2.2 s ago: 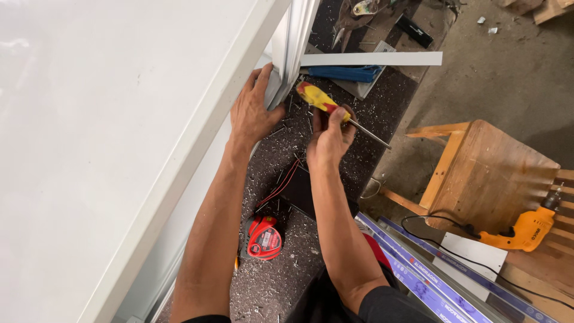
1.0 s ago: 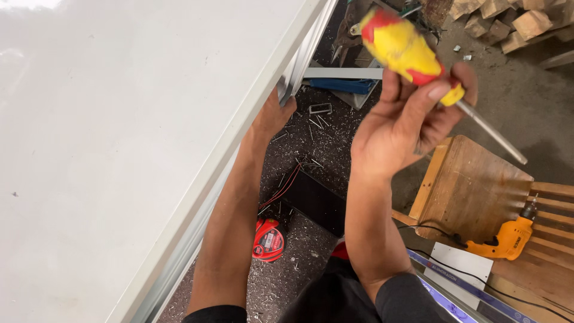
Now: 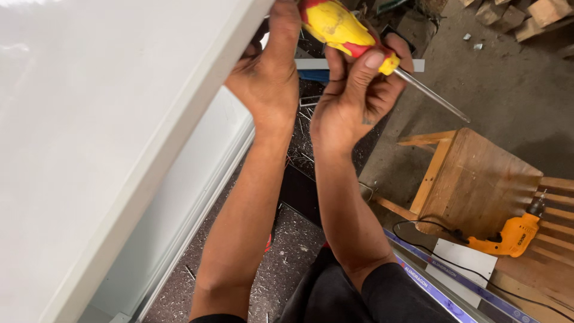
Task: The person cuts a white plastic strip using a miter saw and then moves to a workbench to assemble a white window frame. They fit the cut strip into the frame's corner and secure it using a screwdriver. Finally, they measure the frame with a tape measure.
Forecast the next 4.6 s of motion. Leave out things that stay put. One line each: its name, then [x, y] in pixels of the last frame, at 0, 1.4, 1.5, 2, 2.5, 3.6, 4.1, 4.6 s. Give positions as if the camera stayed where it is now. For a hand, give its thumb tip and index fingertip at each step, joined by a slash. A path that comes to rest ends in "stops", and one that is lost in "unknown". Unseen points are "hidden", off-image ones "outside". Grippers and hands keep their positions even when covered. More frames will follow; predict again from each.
yellow and red screwdriver: [370, 52] [377, 51] [392, 69] [365, 169] [318, 138] [338, 124] stops
left hand: [288, 5]/[287, 7] [296, 6]/[292, 9] [293, 10]/[291, 11] [263, 117]/[252, 100] [279, 83]/[268, 77] outside outside outside
right hand: [379, 62]/[385, 40] [392, 62]/[390, 42] [407, 78]/[405, 57] [358, 164]/[357, 152] [314, 165]/[301, 142] [265, 195]/[259, 183] [149, 319]/[140, 317] [139, 322]/[139, 314]

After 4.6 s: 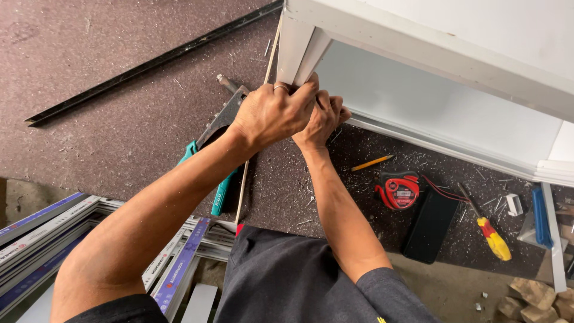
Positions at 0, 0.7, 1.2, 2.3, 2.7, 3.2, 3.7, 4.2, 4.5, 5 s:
yellow and red screwdriver: [487, 229] [487, 229] [487, 229] [487, 229] [487, 229] [487, 229] [486, 230] [330, 207] [277, 160] [273, 153]
left hand: [295, 99]/[299, 84] [294, 100]/[301, 82] [297, 101]/[296, 85] [284, 109]/[294, 96] [290, 105]/[276, 56] [291, 100]/[288, 81] [293, 98]/[294, 87] [294, 96]/[288, 75] [289, 94]/[279, 75] [289, 93]/[278, 78]
right hand: [292, 101]/[302, 99] [289, 104]/[301, 97] [295, 105]/[303, 103] [290, 104]/[303, 96] [335, 176]/[346, 152] [477, 250]/[490, 243] [497, 243]/[518, 236] [349, 211]/[343, 213] [275, 178]/[275, 178] [273, 162]/[273, 163]

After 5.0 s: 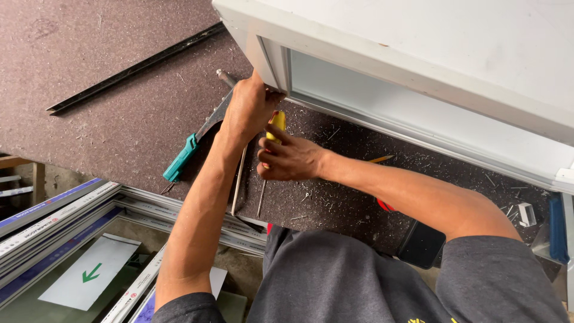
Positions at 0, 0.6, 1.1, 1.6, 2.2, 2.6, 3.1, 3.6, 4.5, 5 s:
yellow and red screwdriver: [271, 148] [273, 148] [280, 138] [280, 134] [280, 163] [303, 194] [338, 209] [517, 252] hidden hidden
left hand: [281, 91]/[270, 75] [283, 91]/[271, 76] [282, 91]/[273, 78] [280, 91]/[272, 79] [277, 91]/[270, 74] [283, 94]/[277, 76] [280, 97]/[278, 77] [429, 171]/[436, 157] [452, 164]/[454, 153] [453, 162]/[457, 152]
right hand: [267, 157]/[265, 159] [270, 157]/[269, 160] [273, 152]/[271, 154] [272, 152]/[268, 152] [275, 180]/[269, 178] [297, 204]/[294, 204] [337, 218]/[327, 216] [509, 257]/[518, 254] [539, 234]/[524, 223] [544, 232]/[528, 218]

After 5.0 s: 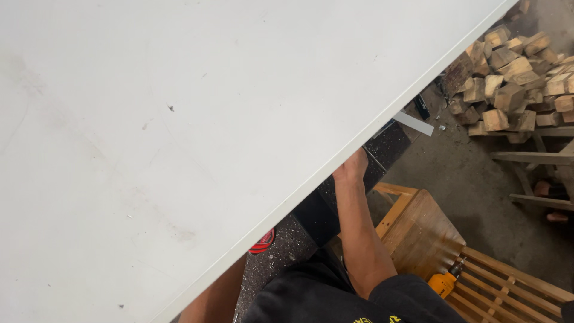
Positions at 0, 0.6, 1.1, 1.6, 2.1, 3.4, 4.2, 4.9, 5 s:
yellow and red screwdriver: hidden [354, 177] [354, 150] stops
red tape measure: [263, 240] [263, 240] [263, 240] [265, 225] [287, 224] [287, 224] [329, 287] [463, 274] [472, 280]
black smartphone: [316, 218] [316, 218] [316, 218] [327, 189] [338, 173] stops
left hand: [259, 166]/[253, 155] [245, 197]/[238, 182] [237, 306]/[213, 298] [280, 244]/[258, 214] [272, 281]/[257, 276] outside [324, 302]/[314, 287] [225, 144]/[226, 143] [253, 126]/[254, 120]
right hand: [354, 133]/[342, 130] [347, 185]/[346, 168] [308, 231]/[317, 188] [331, 217]/[342, 176] [324, 234]/[321, 216] [264, 305]/[265, 292] outside/[324, 291] [445, 288]/[434, 253] [448, 293]/[442, 260]

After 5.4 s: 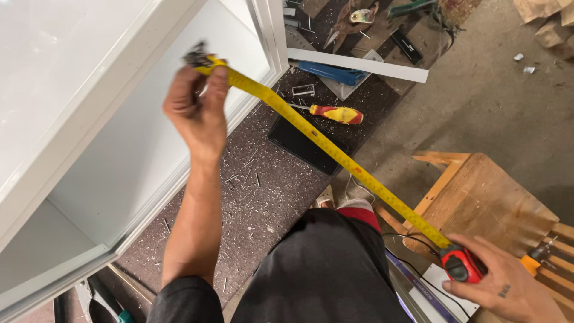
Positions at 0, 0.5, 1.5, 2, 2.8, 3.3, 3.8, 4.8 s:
red tape measure: [461, 264] [417, 223] [429, 212] [410, 197] [397, 185] [395, 184] [382, 183] [387, 190]
left hand: [219, 67]/[215, 63] [217, 14]/[214, 7] [227, 4]/[237, 10] [226, 2]/[233, 19] [226, 4]/[229, 10] [232, 13]/[233, 11] [266, 84]/[262, 83] [261, 82]/[260, 83]
right hand: [444, 283]/[455, 241] [399, 244]/[411, 197] [412, 232]/[427, 181] [395, 218]/[409, 171] [390, 204]/[399, 161] [391, 201]/[398, 160] [389, 201]/[398, 161] [393, 206]/[405, 165]

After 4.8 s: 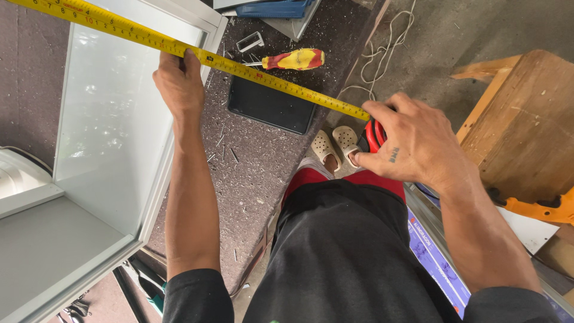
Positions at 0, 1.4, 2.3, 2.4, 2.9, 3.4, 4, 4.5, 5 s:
red tape measure: [375, 135] [368, 135] [364, 131] stops
right hand: [356, 161]/[368, 105] [356, 162]/[364, 109] [357, 155]/[360, 106] stops

